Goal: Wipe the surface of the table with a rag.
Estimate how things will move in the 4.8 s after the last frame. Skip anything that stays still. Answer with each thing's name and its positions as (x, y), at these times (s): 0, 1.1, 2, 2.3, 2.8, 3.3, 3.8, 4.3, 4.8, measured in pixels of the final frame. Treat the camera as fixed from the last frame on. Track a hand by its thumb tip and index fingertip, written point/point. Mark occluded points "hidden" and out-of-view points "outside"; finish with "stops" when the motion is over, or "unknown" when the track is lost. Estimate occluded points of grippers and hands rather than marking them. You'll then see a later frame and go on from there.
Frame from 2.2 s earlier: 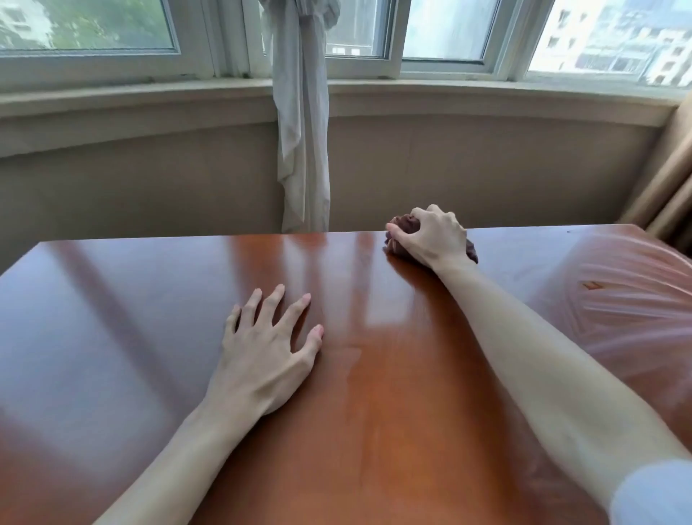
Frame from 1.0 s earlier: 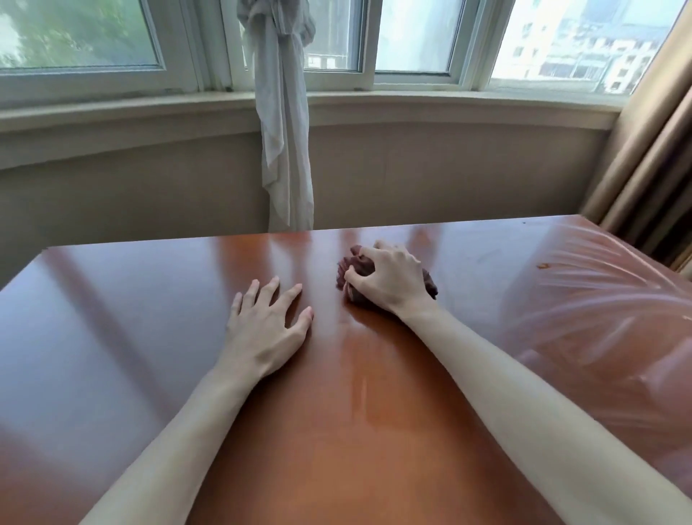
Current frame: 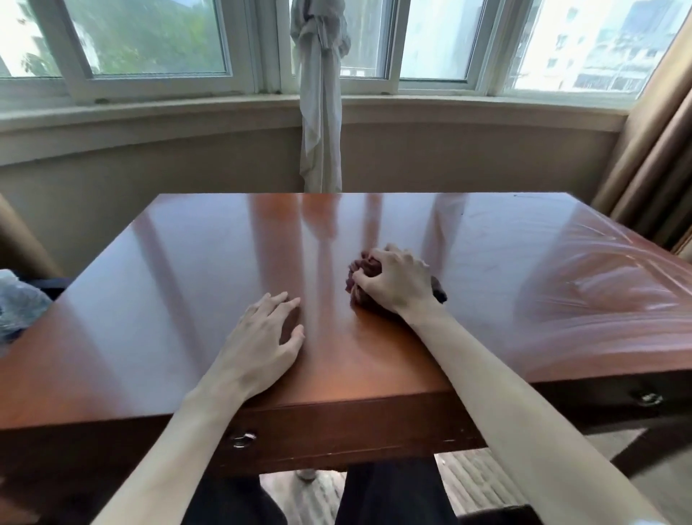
brown rag: (389, 284) (425, 361) (461, 310) (459, 300) (430, 283) (425, 199) (426, 228) (427, 222) (355, 196)
left hand: (300, 326)/(297, 296) (294, 352)/(284, 323) (370, 342)/(360, 306) (371, 343)/(361, 307) (366, 280)/(356, 268) (355, 228)/(344, 213) stops
right hand: (354, 272)/(366, 269) (383, 355)/(396, 348) (415, 292)/(427, 287) (423, 283)/(437, 287) (399, 270)/(411, 273) (404, 188)/(412, 193) (403, 217)/(411, 224) (403, 211)/(411, 215) (334, 189)/(346, 191)

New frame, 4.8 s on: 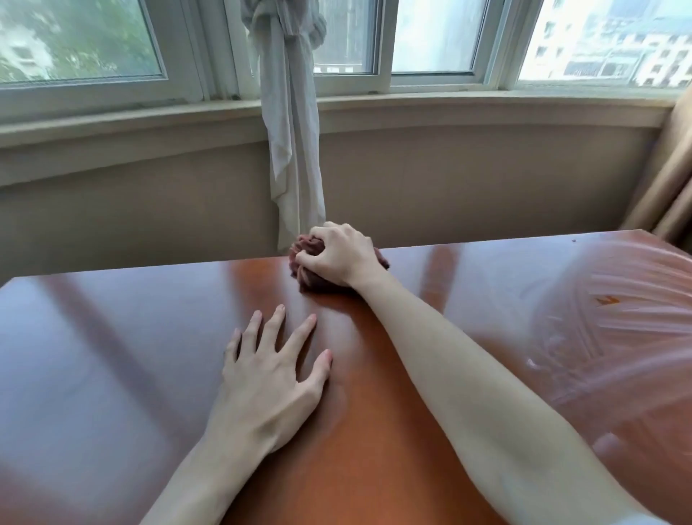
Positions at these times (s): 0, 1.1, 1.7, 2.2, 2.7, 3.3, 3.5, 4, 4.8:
brown rag: (333, 263) (458, 258) (463, 343) (436, 247) (474, 487) (438, 266) (428, 360) (362, 323) outside
left hand: (325, 351)/(312, 306) (366, 335)/(350, 297) (367, 342)/(353, 303) (368, 338)/(354, 300) (366, 342)/(351, 306) (365, 335)/(352, 300) (346, 331)/(345, 305) (213, 382)/(207, 344) (212, 382)/(206, 340)
right hand: (298, 255)/(318, 254) (424, 242)/(434, 244) (420, 330)/(438, 329) (406, 238)/(420, 240) (426, 485)/(431, 457) (404, 253)/(417, 255) (379, 345)/(397, 341) (315, 314)/(333, 308) outside

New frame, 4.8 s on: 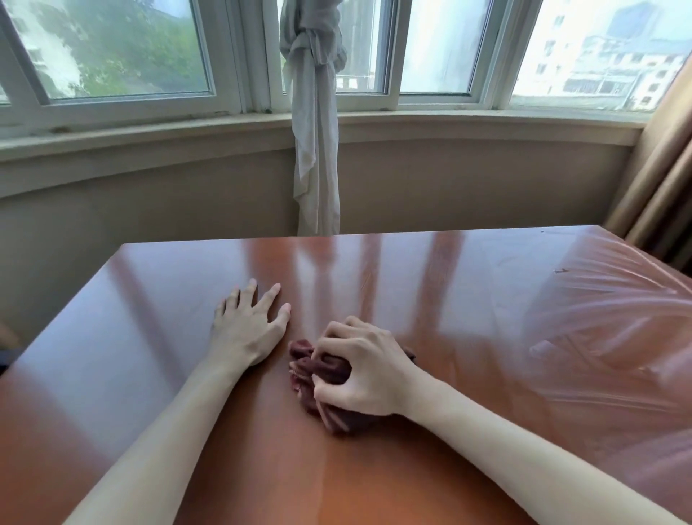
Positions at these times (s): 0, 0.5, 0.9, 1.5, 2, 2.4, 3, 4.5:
brown rag: (344, 382) (316, 236) (320, 314) (360, 248) (322, 440) (290, 426) outside (527, 427)
left hand: (286, 306)/(276, 283) (286, 302)/(277, 278) (264, 304)/(258, 288) (276, 326)/(269, 299) (277, 359)/(282, 343) (173, 516)/(163, 468) outside/(207, 487) (394, 517)/(374, 444)
right hand: (315, 382)/(321, 368) (290, 228)/(299, 234) (281, 313)/(295, 305) (333, 238)/(346, 240) (265, 449)/(281, 419) (222, 428)/(250, 399) outside (474, 398)/(486, 389)

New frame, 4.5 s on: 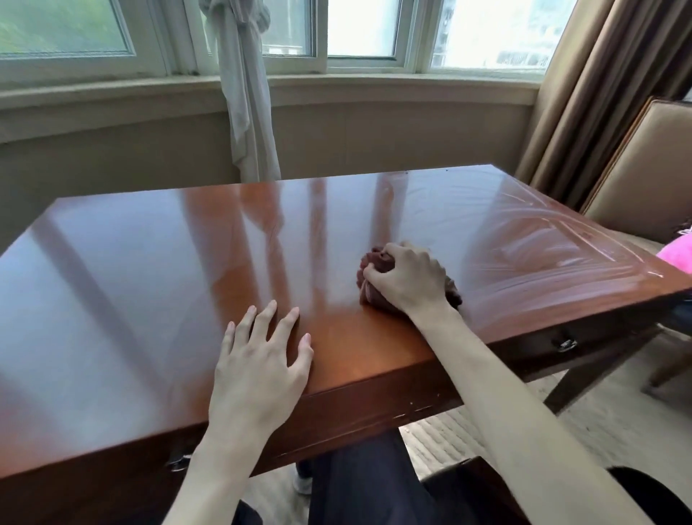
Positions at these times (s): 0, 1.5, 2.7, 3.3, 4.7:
brown rag: (403, 281) (391, 249) (351, 194) (378, 205) (367, 228)
left hand: (306, 334)/(295, 301) (329, 247)/(319, 229) (321, 210)/(313, 197) stops
right hand: (366, 266)/(379, 264) (358, 235)/(369, 236) (325, 184)/(334, 186) (354, 198)/(364, 201) (347, 222)/(356, 224)

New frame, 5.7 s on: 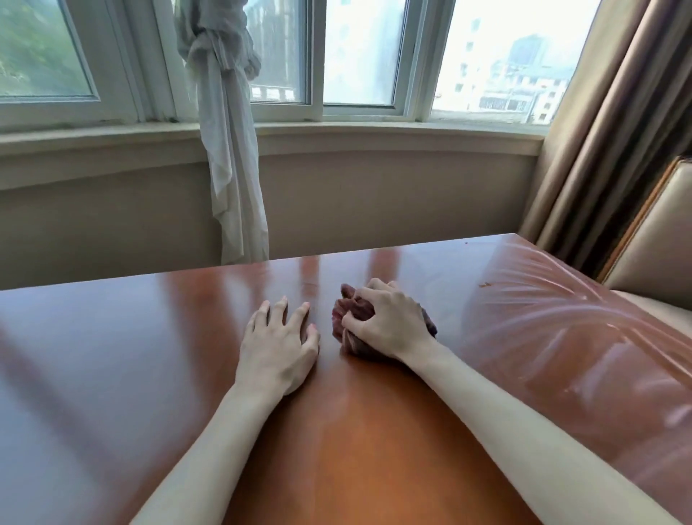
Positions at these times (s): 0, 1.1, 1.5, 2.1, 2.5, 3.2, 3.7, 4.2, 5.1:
brown rag: (378, 323) (341, 393) (324, 314) (284, 387) (271, 312) (286, 503) outside outside outside
left hand: (311, 326)/(305, 301) (290, 322)/(290, 307) (221, 340)/(217, 317) (216, 340)/(212, 315) (210, 338)/(208, 314) (198, 372)/(208, 343) outside outside outside
right hand: (346, 316)/(356, 317) (301, 396)/(313, 383) (287, 311)/(296, 307) (240, 394)/(259, 381) (231, 311)/(247, 308) (227, 523)/(251, 494) outside outside (421, 517)/(433, 481)

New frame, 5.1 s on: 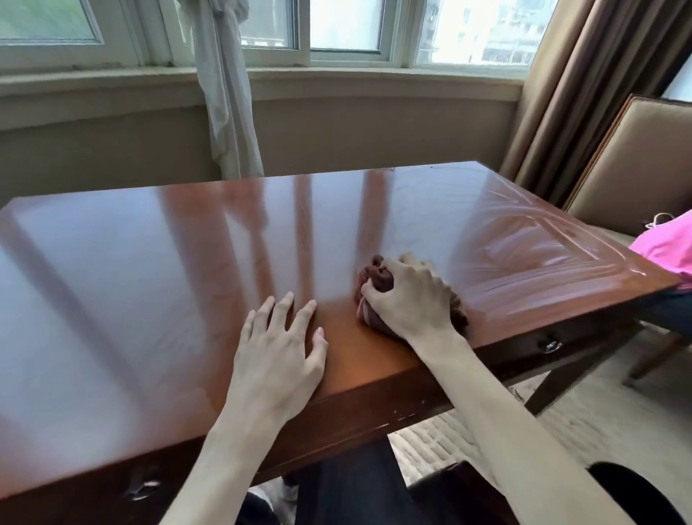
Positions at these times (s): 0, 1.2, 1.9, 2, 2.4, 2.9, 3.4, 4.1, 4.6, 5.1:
brown rag: (404, 299) (383, 293) (395, 287) (387, 268) (382, 205) (361, 183) (364, 207) (373, 199) (358, 191) (381, 185)
left hand: (320, 329)/(313, 294) (320, 329)/(312, 295) (318, 309)/(309, 282) (320, 278)/(311, 258) (313, 213)/(309, 201) (315, 204)/(308, 192) stops
right hand: (363, 283)/(374, 274) (341, 277)/(354, 271) (358, 267)/(369, 259) (353, 250)/(365, 247) (358, 192)/(366, 195) (340, 172)/(348, 175) (337, 196)/(349, 199) (349, 187)/(358, 190) (334, 180)/(343, 185) (360, 176)/(366, 179)

